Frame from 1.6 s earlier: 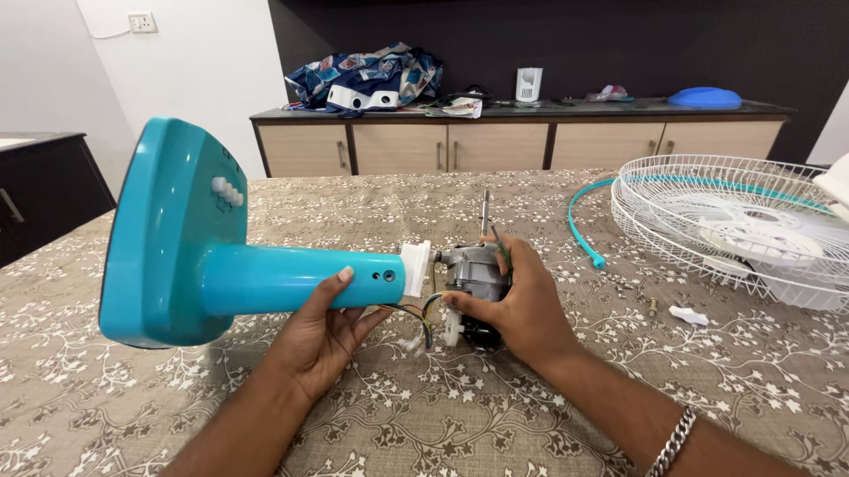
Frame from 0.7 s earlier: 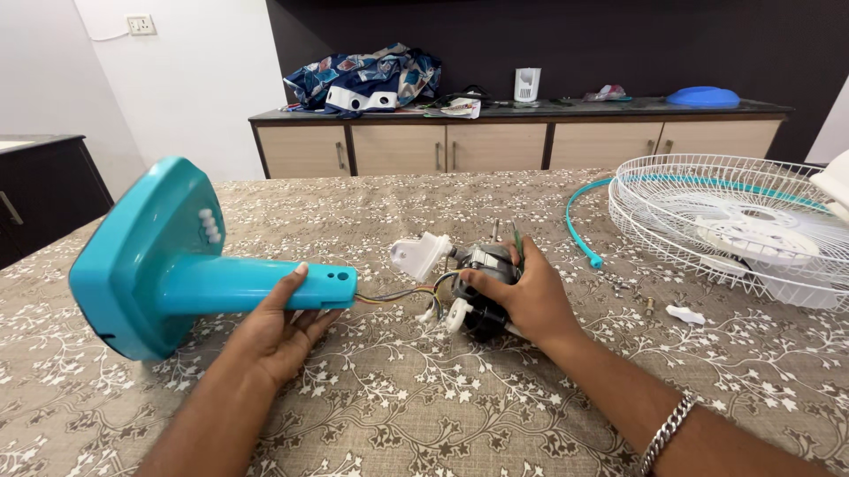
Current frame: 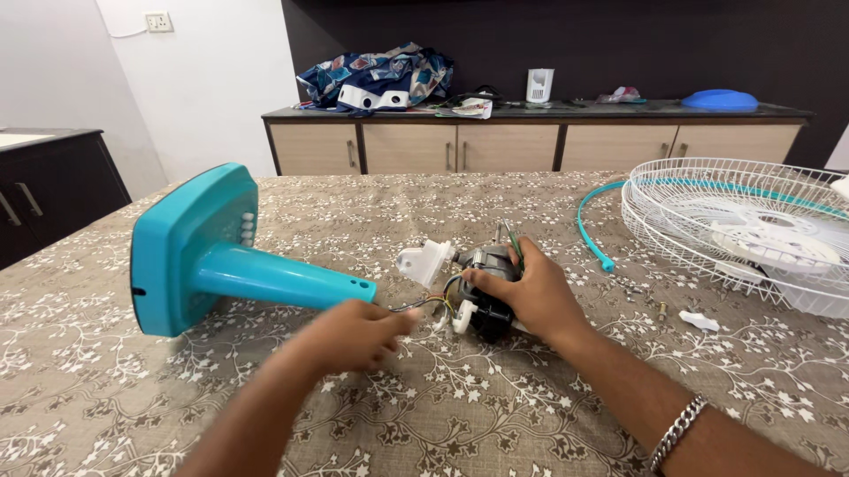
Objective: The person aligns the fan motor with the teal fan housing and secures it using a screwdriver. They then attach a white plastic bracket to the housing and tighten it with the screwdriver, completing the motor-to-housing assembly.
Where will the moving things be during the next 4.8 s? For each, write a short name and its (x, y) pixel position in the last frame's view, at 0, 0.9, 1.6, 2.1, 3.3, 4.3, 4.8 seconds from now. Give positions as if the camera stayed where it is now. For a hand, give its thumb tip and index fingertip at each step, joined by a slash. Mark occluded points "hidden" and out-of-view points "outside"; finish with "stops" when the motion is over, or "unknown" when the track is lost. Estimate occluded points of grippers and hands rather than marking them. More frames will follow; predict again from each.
fan motor with white bracket: (487, 285) (474, 285) (467, 275) (473, 275) (476, 269) (490, 262) (481, 270)
green screwdriver: (515, 244) (480, 221) (490, 240) (502, 240) (539, 249) (561, 260) (545, 258)
left hand: (417, 317)/(401, 339) (413, 349)/(378, 302) (394, 360)/(384, 332) (392, 283)/(365, 281) (443, 345)/(436, 314) (456, 294)/(462, 293) (464, 299)/(471, 298)
right hand: (468, 276)/(498, 264) (461, 289)/(487, 243) (472, 281)/(495, 254) (470, 286)/(503, 233) (486, 279)/(521, 274) (510, 263)/(525, 271) (490, 274)/(519, 278)

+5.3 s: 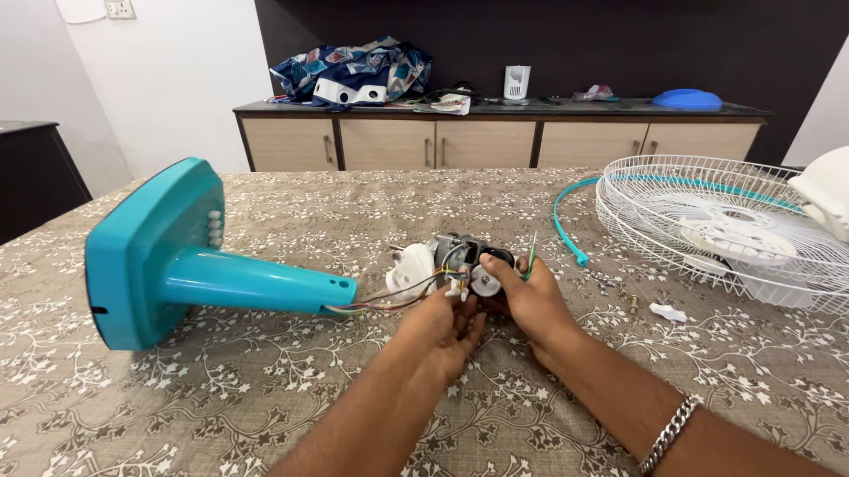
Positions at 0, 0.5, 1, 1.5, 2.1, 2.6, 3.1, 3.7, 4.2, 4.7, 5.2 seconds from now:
fan motor with white bracket: (466, 262) (454, 261) (446, 261) (446, 261) (440, 259) stops
green screwdriver: (531, 257) (523, 264) (516, 267) (514, 268) (510, 269) (504, 271) (506, 262) (516, 251) (531, 279) (548, 312) hidden
left hand: (454, 283)/(464, 286) (459, 295)/(463, 288) (448, 294)/(462, 289) (441, 285)/(455, 285) (441, 277)/(446, 286) (430, 283)/(446, 287) (440, 291)/(442, 290) (435, 281)/(440, 279) (427, 281)/(437, 277) stops
right hand: (489, 260)/(495, 266) (487, 271)/(487, 266) (478, 279)/(493, 268) (475, 277)/(488, 271) (470, 284)/(482, 264) (463, 289)/(474, 269) (466, 266)/(489, 274) (511, 264)/(517, 237) (481, 283)/(486, 238) (469, 281)/(444, 249) (459, 286)/(454, 246)

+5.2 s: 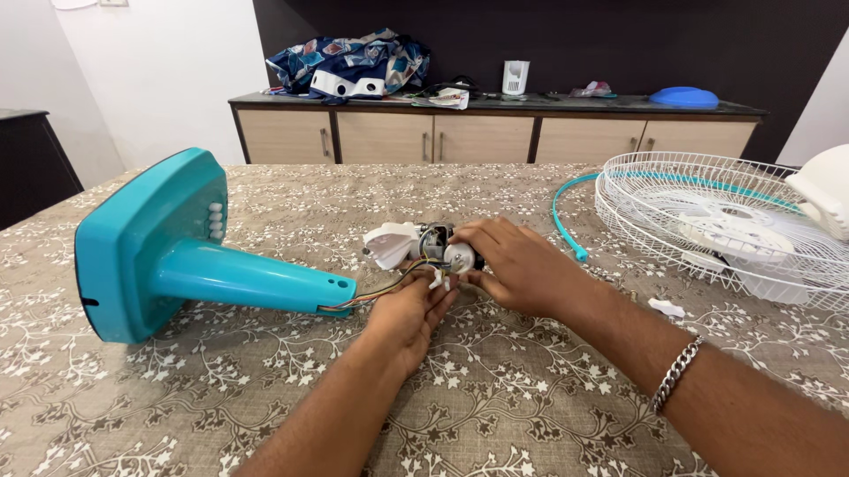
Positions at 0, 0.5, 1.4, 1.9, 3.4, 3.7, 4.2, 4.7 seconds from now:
left hand: (425, 278)/(435, 272) (431, 276)/(437, 269) (434, 279)/(440, 270) (436, 282)/(440, 271) (433, 278)/(441, 272) (434, 279)/(440, 273) (447, 285)/(446, 276) (462, 276)/(454, 260)
right hand: (461, 279)/(457, 239) (468, 283)/(465, 241) (467, 300)/(456, 254) (462, 293)/(461, 255) (471, 294)/(460, 260) (468, 300)/(464, 253) (474, 286)/(458, 249) (484, 264)/(484, 245)

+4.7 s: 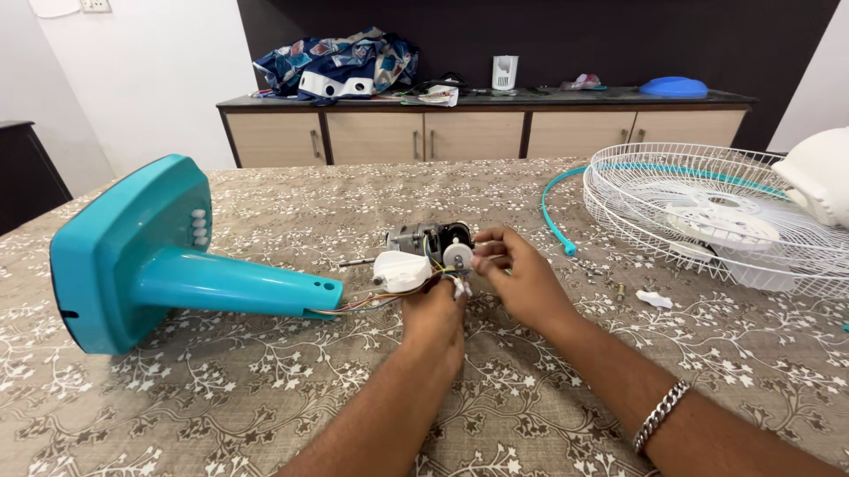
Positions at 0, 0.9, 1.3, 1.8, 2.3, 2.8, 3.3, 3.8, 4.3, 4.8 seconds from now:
left hand: (453, 274)/(445, 259) (380, 282)/(426, 255) (427, 257)/(455, 260) (441, 264)/(435, 262) (438, 261)/(428, 260) (437, 261)/(427, 261) (444, 267)/(415, 273) (445, 262)/(418, 260) (443, 267)/(422, 262) (446, 265)/(432, 263)
right hand: (474, 261)/(473, 242) (352, 332)/(366, 320) (392, 294)/(419, 272) (450, 257)/(454, 256) (463, 256)/(459, 232) (459, 249)/(455, 234) (458, 254)/(456, 239) (461, 249)/(453, 238) (464, 251)/(458, 239) (465, 250)/(460, 241)

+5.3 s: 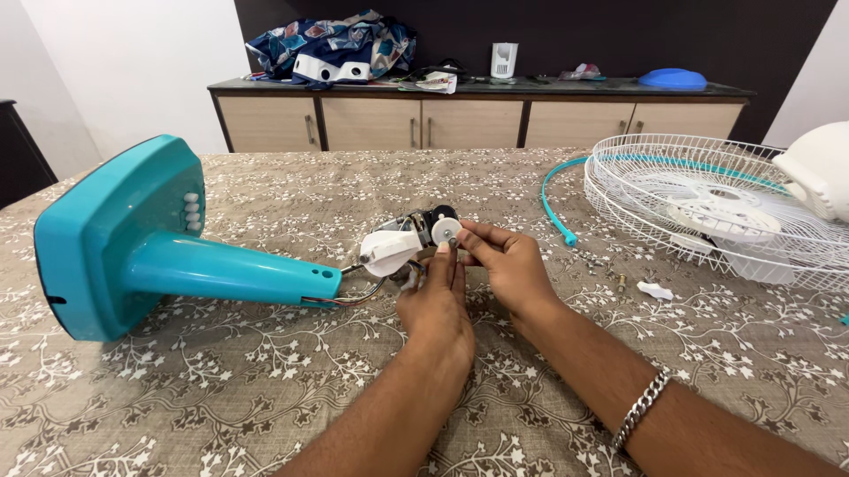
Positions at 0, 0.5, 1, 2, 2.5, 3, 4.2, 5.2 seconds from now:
small metal screw: hidden hidden hidden hidden (586, 262) (492, 237) (451, 242) (452, 240)
right hand: (463, 238)/(458, 228) (541, 216)/(542, 210) (612, 264)/(609, 260) (589, 279)/(584, 276) (592, 263)/(585, 260) (501, 242)/(495, 236) (456, 239)/(453, 241) (459, 240)/(463, 231)

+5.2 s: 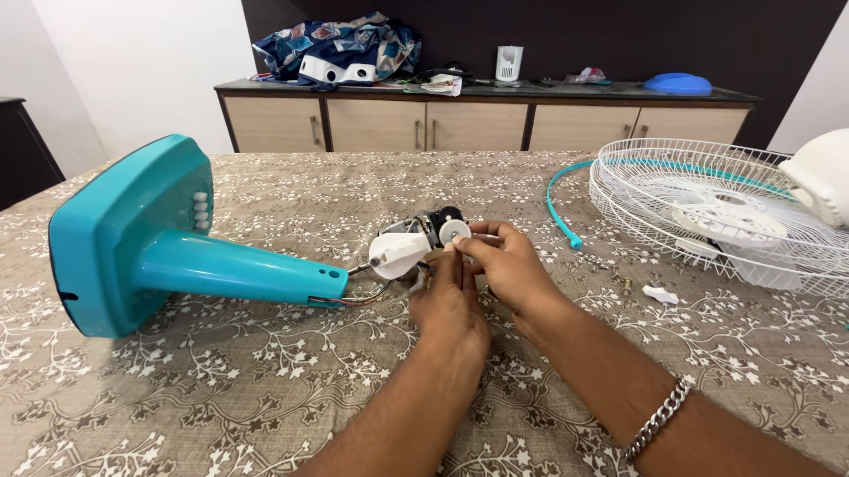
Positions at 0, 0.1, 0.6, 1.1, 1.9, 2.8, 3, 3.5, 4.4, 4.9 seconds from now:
green screwdriver: hidden hidden hidden hidden (526, 277) (514, 195) (510, 220) (502, 237) (485, 239) (487, 240)
left hand: (447, 248)/(437, 251) (445, 250)/(434, 254) (445, 249)/(417, 255) (444, 250)/(429, 253) (447, 250)/(432, 252) (446, 247)/(435, 249) (447, 248)/(435, 251) stops
right hand: (463, 242)/(467, 232) (461, 243)/(461, 233) (457, 239)/(458, 233) (459, 239)/(464, 236) (530, 287)/(541, 287) (502, 196)/(503, 197) (496, 224)/(504, 216) (483, 245)/(503, 232) (461, 245)/(485, 236) (463, 245)/(485, 236)

